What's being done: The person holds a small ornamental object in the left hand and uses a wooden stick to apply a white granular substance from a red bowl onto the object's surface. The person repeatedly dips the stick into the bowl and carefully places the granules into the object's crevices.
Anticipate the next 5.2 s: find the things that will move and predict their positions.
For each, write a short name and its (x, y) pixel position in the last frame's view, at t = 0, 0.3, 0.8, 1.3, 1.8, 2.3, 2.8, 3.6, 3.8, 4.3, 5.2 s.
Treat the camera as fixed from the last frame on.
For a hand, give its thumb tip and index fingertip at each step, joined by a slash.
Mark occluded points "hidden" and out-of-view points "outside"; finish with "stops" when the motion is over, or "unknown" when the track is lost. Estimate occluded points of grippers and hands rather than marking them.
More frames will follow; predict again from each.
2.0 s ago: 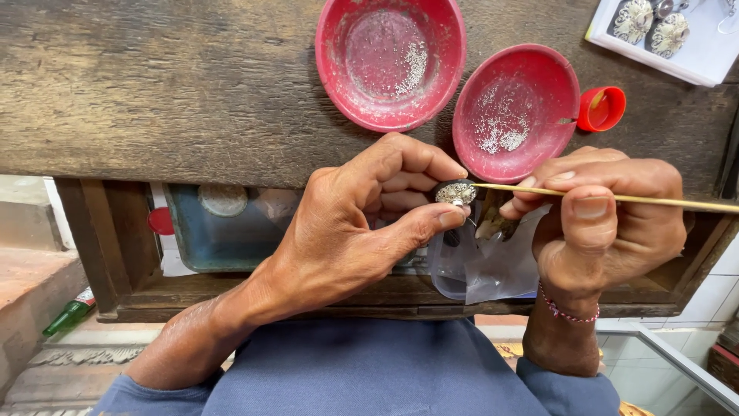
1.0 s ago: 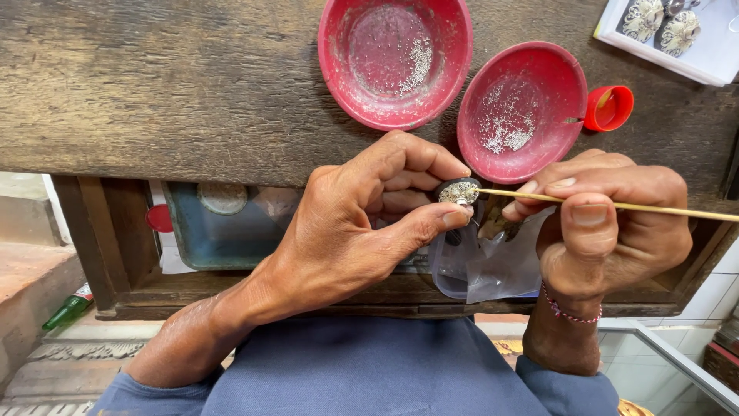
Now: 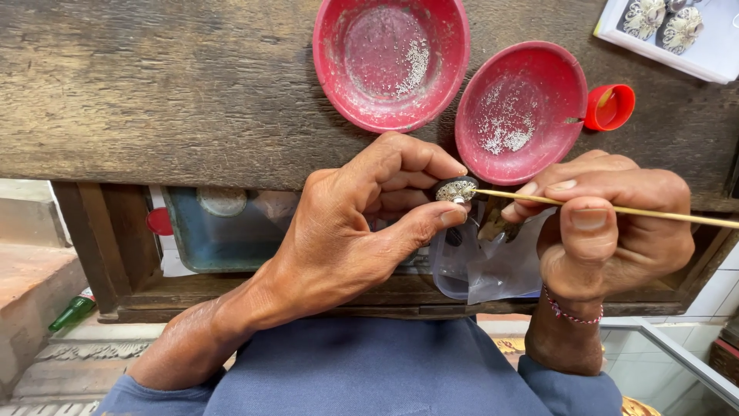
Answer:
thin wooden stick: (610, 208) (610, 208) (631, 206) (622, 190) (616, 187) (617, 188) (620, 182) (612, 187) (572, 175) (610, 205) (631, 175)
right hand: (584, 195)/(574, 184) (581, 194)/(567, 185) (615, 190)/(607, 183) (599, 162)/(580, 167) (589, 166)/(579, 166) (593, 164)/(582, 165) (599, 160)/(593, 160) (611, 161)/(592, 137) (552, 153)/(556, 108) (607, 225)/(593, 149) (604, 161)/(622, 154)

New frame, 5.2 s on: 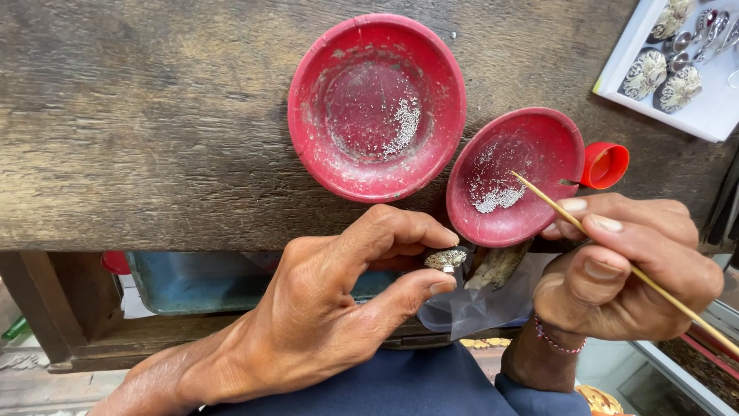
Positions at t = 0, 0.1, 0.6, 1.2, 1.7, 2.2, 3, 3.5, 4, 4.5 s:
thin wooden stick: (629, 266) (626, 265) (620, 262) (618, 264) (622, 259) (624, 261) (610, 297) (605, 300) (603, 293) (601, 295)
left hand: (446, 286)/(449, 237) (446, 288)/(447, 237) (441, 287)/(440, 239) (440, 286)/(441, 239) (439, 285)/(439, 241) (441, 287)/(443, 240) (451, 302)/(447, 252) stops
right hand: (605, 254)/(619, 234) (594, 250)/(609, 232) (586, 236)/(592, 220) (575, 232)/(580, 216) (583, 227)/(587, 212) (583, 227)/(582, 213) (600, 288)/(594, 266) (591, 290)/(580, 268) (584, 287)/(576, 262) (585, 288)/(584, 268)

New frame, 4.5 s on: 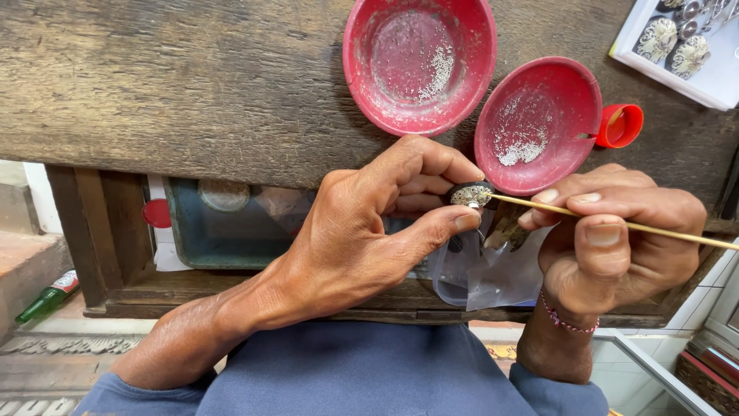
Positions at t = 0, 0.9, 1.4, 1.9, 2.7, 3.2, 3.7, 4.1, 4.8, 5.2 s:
thin wooden stick: (617, 222) (618, 222) (623, 220) (697, 245) (637, 241) (678, 209) (721, 166) (738, 117) (722, 151) (720, 169)
right hand: (602, 212)/(601, 203) (597, 208)/(595, 202) (613, 207)/(607, 200) (635, 180)/(644, 178) (610, 170)/(592, 173) (636, 221)/(646, 162) outside/(711, 170) outside/(698, 157) (726, 164)/(728, 123) (709, 153)/(718, 119)

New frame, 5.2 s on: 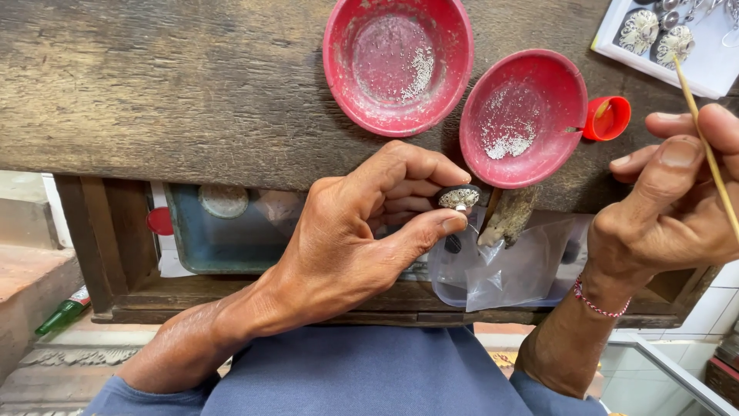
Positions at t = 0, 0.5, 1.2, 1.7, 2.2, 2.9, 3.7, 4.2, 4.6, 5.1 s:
thin wooden stick: (710, 158) (707, 155) (695, 129) (689, 141) (679, 143) (665, 149) outside (735, 186) (735, 181) (630, 246)
right hand: (697, 143)/(705, 109) (695, 145)/(704, 110) (705, 152)/(705, 112) (704, 163)/(695, 123) (687, 160)/(680, 130) (693, 174)/(672, 145) (703, 150)/(697, 147) (683, 144)/(678, 136) (694, 143)/(690, 140) (614, 240)/(618, 225)

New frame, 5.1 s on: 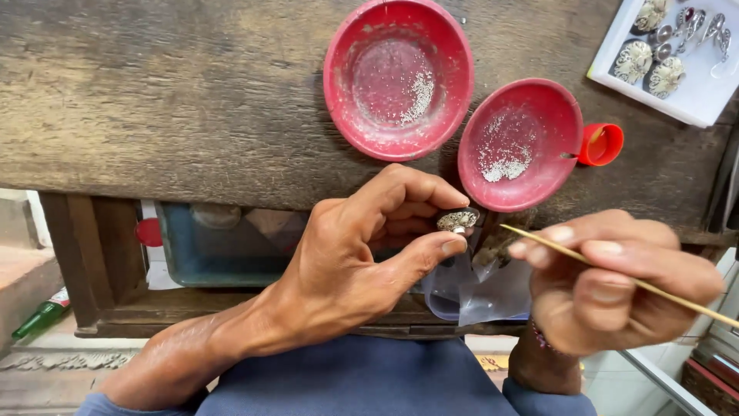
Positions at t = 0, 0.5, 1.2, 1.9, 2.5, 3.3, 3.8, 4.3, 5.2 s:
thin wooden stick: (624, 276) (605, 288) (602, 294) (607, 295) (624, 238) (611, 232) (614, 231) (600, 246) (592, 242)
right hand: (608, 271)/(612, 254) (569, 266)/(568, 245) (556, 266)/(559, 250) (552, 263)/(547, 250) (597, 209)/(598, 206) (569, 203)/(562, 198) (580, 209)/(582, 206) (599, 237)/(577, 231) (580, 237)/(566, 225)

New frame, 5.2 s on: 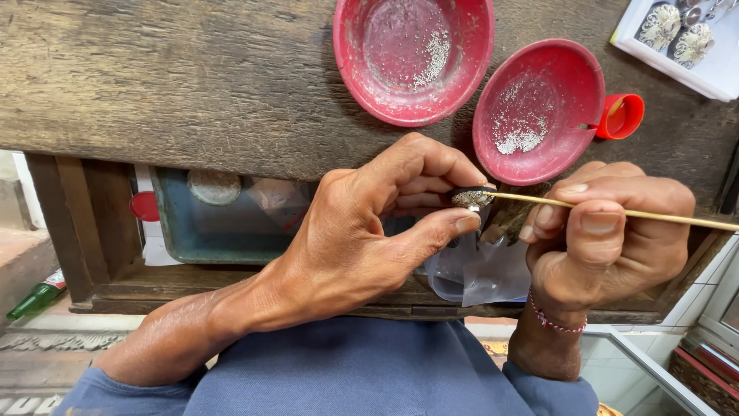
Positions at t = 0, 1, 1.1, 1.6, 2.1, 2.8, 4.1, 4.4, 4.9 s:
thin wooden stick: (614, 210) (621, 212) (623, 214) (622, 212) (626, 203) outside (633, 278) (631, 284) (624, 293)
left hand: (472, 222)/(475, 181) (475, 223)/(474, 182) (476, 225)/(476, 185) (475, 226)/(479, 187) (478, 227)/(485, 190) (474, 224)/(475, 178) (481, 213)/(477, 165) stops
right hand: (603, 203)/(584, 195) (615, 204)/(592, 198) (610, 205)/(592, 196) (599, 201)/(583, 194) (608, 191)/(584, 189) (721, 152)/(698, 155) (594, 254)/(596, 236) (572, 247)/(563, 227) (564, 245)/(555, 229)

